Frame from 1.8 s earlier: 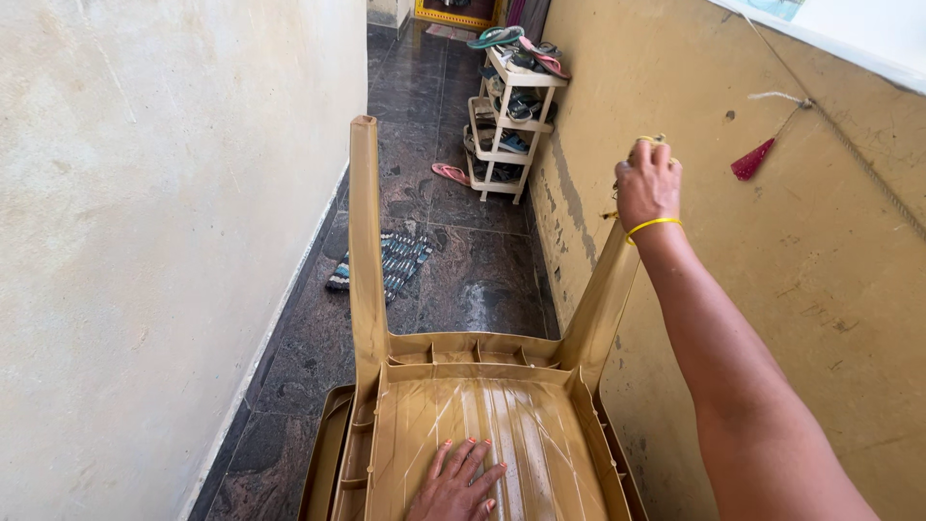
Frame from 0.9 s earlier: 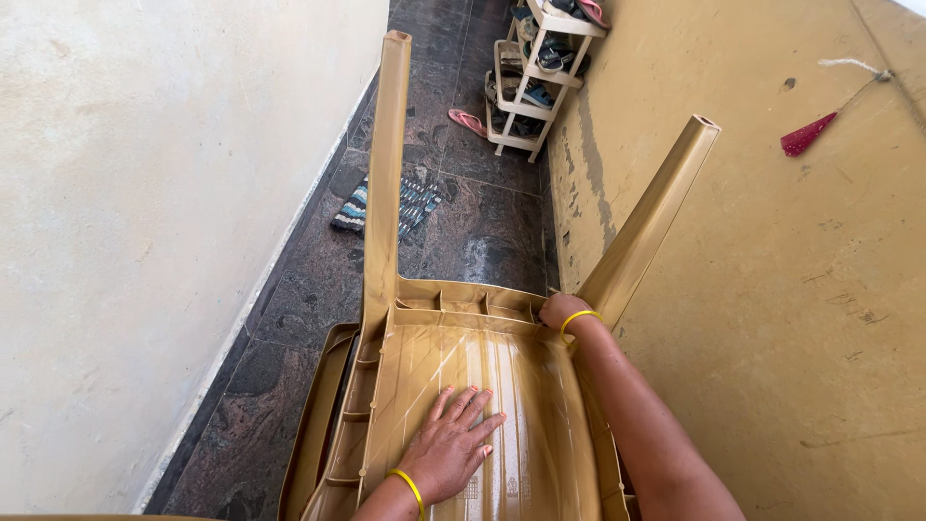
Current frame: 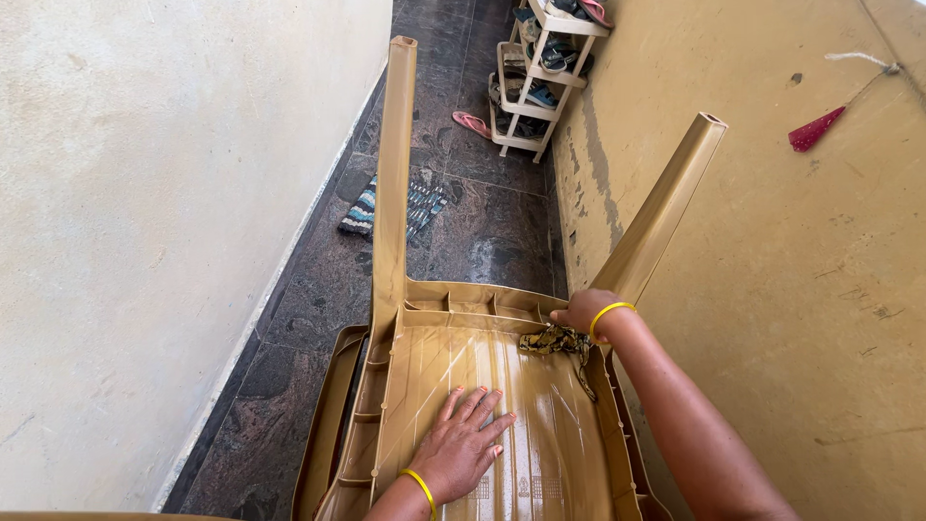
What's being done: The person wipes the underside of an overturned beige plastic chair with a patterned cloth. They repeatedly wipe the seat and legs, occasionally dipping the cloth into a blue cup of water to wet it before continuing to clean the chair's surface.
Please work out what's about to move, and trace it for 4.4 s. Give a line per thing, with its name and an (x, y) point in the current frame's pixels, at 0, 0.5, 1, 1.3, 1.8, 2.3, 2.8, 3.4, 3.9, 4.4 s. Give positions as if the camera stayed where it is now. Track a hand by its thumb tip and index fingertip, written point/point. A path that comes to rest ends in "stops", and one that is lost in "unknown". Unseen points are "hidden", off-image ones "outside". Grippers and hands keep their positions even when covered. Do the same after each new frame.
yellow and black patterned cloth: (558, 343) (555, 339) (502, 273) (483, 311) (507, 300) (509, 260) (430, 289) (520, 372) (532, 362) (532, 348)
left hand: (499, 449)/(512, 416) (498, 447)/(511, 414) (500, 448)/(511, 416) (498, 450)/(508, 418) (500, 451)/(509, 419) (499, 453)/(510, 420) (498, 449)/(509, 418) (501, 451)/(509, 417) (548, 412)/(548, 382) (545, 379)/(540, 350)
right hand: (559, 312)/(583, 323) (543, 315)/(557, 322) (529, 265)/(521, 258) (500, 308)/(480, 303) (526, 306)/(519, 301) (514, 256)/(511, 264) (409, 313)/(421, 302) (559, 328)/(560, 323) (571, 405)/(575, 385) (585, 391)/(587, 378)

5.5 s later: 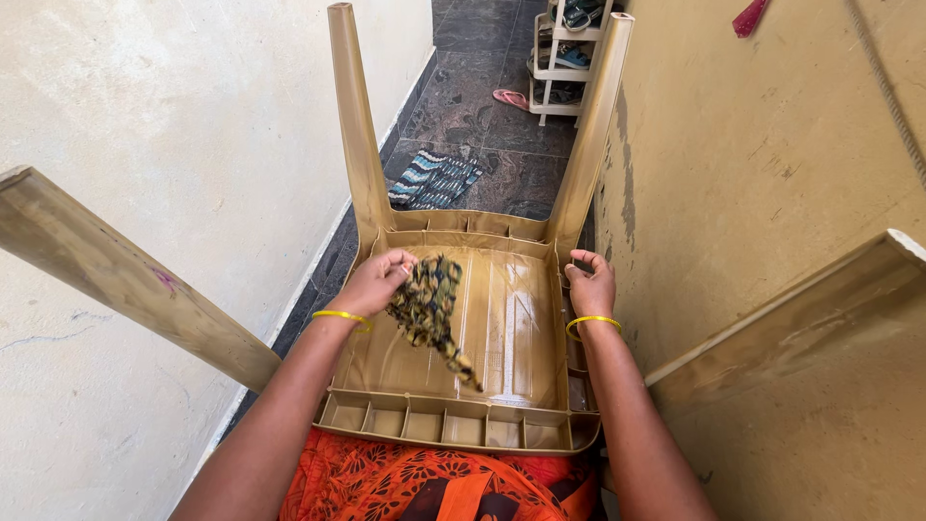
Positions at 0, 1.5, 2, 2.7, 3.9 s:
yellow and black patterned cloth: (430, 307) (470, 372) (467, 344) (463, 303) (518, 253)
beige plastic chair: (456, 321) (458, 322) (461, 321) (464, 314) (477, 316)
left hand: (410, 276)/(414, 266) (472, 388)/(447, 393) (407, 383)/(410, 388) (421, 296)/(425, 283) (508, 272)/(512, 254)
right hand: (568, 266)/(573, 255) (555, 267)/(557, 258) (551, 271)/(550, 264) (590, 245)/(588, 233) (575, 250)/(571, 244)

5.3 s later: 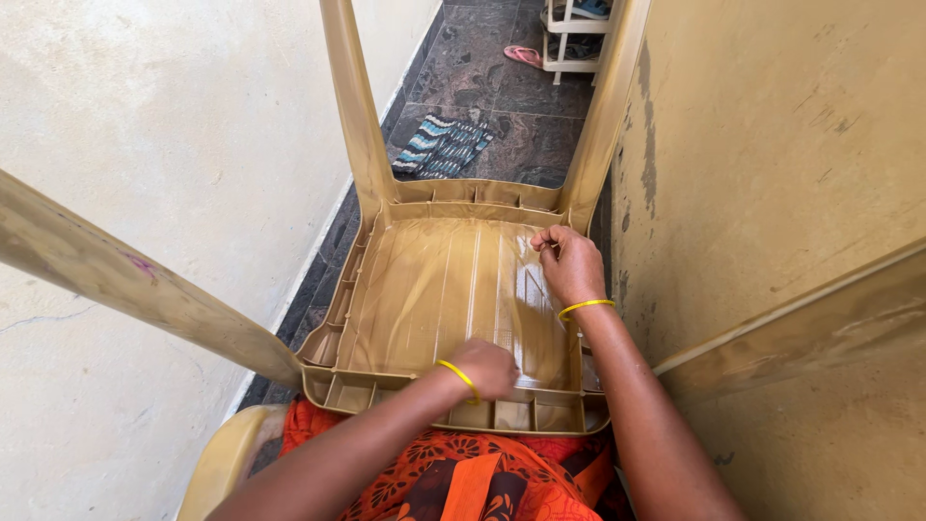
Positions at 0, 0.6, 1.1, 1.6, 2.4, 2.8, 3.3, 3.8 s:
yellow and black patterned cloth: hidden (485, 294) (482, 278) (546, 300) (421, 367) (453, 348) (459, 303) (519, 323)
beige plastic chair: (457, 301) (459, 298) (448, 299) (443, 300) (445, 308) (433, 312) stops
left hand: (513, 376)/(501, 379) (429, 286)/(429, 264) (409, 348)/(416, 304) (401, 354)/(415, 305) (387, 309)/(384, 275) (397, 316)/(399, 280) (399, 326)/(403, 287) (402, 326)/(408, 289)
right hand: (542, 243)/(540, 241) (563, 231)/(557, 229) (501, 302)/(498, 276) (532, 331)/(555, 334) (381, 408)/(412, 401) (464, 337)/(468, 331) (459, 322)/(452, 275) (515, 336)/(512, 320)

